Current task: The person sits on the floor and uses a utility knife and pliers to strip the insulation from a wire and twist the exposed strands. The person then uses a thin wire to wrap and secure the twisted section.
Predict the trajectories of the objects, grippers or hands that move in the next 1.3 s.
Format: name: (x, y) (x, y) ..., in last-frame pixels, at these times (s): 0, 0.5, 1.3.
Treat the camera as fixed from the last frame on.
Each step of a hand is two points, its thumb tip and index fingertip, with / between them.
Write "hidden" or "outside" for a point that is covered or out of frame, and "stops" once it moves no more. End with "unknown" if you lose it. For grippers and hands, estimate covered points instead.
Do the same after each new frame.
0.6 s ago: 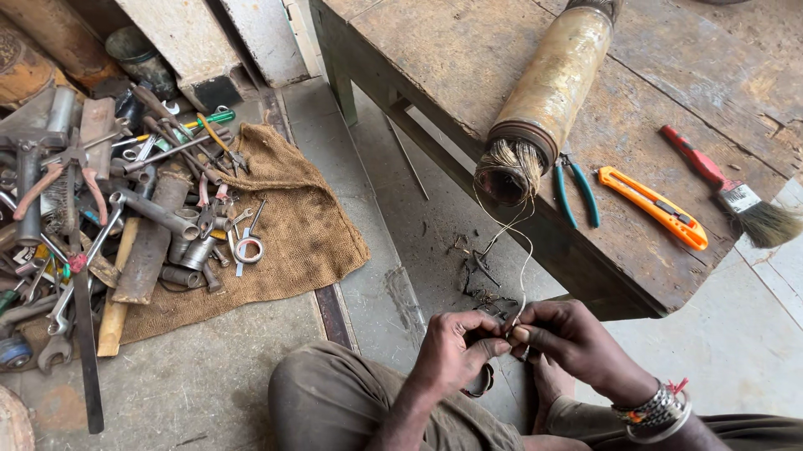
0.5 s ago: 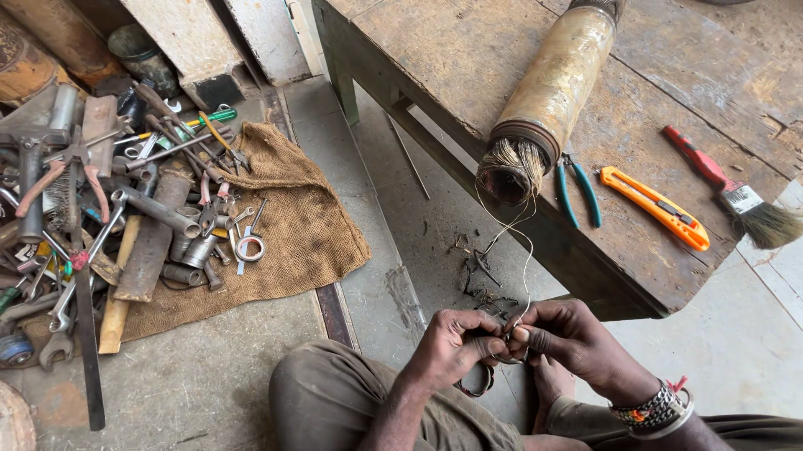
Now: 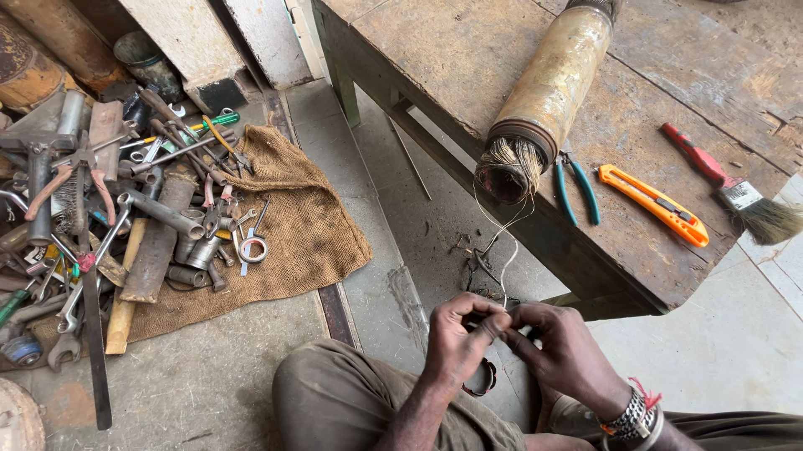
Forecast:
thin pale motor lead wire: (504, 293) (467, 283) (482, 326)
left hand: (502, 316)/(499, 315) (490, 305)/(487, 303) (472, 365)/(475, 373)
right hand: (507, 337)/(507, 332) (514, 317)/(506, 319) (491, 362)/(490, 370)

